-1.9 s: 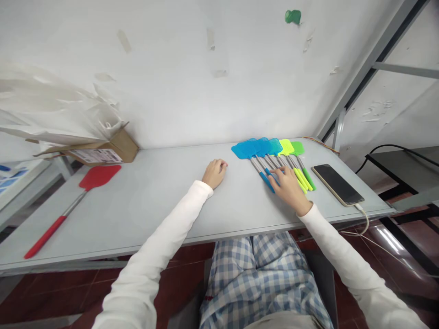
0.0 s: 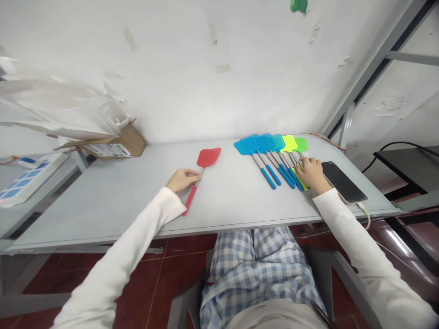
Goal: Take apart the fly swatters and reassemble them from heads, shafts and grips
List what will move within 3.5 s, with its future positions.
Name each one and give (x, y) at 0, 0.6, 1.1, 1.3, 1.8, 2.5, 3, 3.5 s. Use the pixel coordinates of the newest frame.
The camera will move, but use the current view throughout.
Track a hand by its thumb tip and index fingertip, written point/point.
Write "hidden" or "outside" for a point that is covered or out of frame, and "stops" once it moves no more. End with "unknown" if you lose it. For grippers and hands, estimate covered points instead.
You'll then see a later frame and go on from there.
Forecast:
blue fly swatter: (254, 159) (254, 159) (254, 164) (237, 165) (177, 167) (154, 169) (143, 173) (140, 174)
red fly swatter: (200, 175) (249, 162) (248, 163) (232, 163) (170, 166) (148, 169) (136, 172) hidden
bunch of blue, yellow and green fly swatters: (282, 160) (288, 161) (268, 164) (247, 166) (188, 168) (173, 169) (160, 171) (156, 172)
left hand: (200, 179)/(197, 177) (249, 157)/(244, 153) (255, 161)/(248, 154) (245, 165)/(236, 154) (186, 164)/(180, 156) (191, 172)/(183, 158) (168, 170)/(163, 161) unknown
right hand: (297, 165)/(300, 160) (300, 155)/(300, 160) (268, 159)/(271, 160) (248, 163)/(249, 167) (201, 167)/(196, 168) (251, 160)/(246, 161) (251, 161)/(247, 162) (276, 154)/(269, 155)

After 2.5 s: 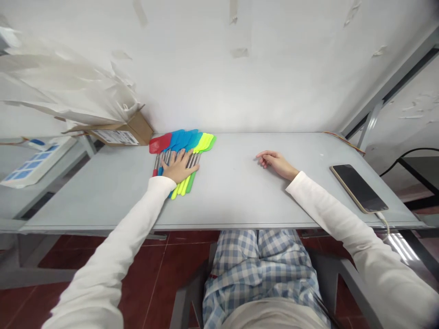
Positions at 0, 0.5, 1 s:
blue fly swatter: (163, 160) (151, 163) (149, 164)
red fly swatter: (157, 160) (145, 162) hidden
bunch of blue, yellow and green fly swatters: (182, 162) (168, 163) (165, 163)
left hand: (199, 165)/(192, 151) (176, 162)/(172, 152) unknown
right hand: (263, 157)/(257, 158) (264, 158)/(259, 160) (290, 153)/(282, 153)

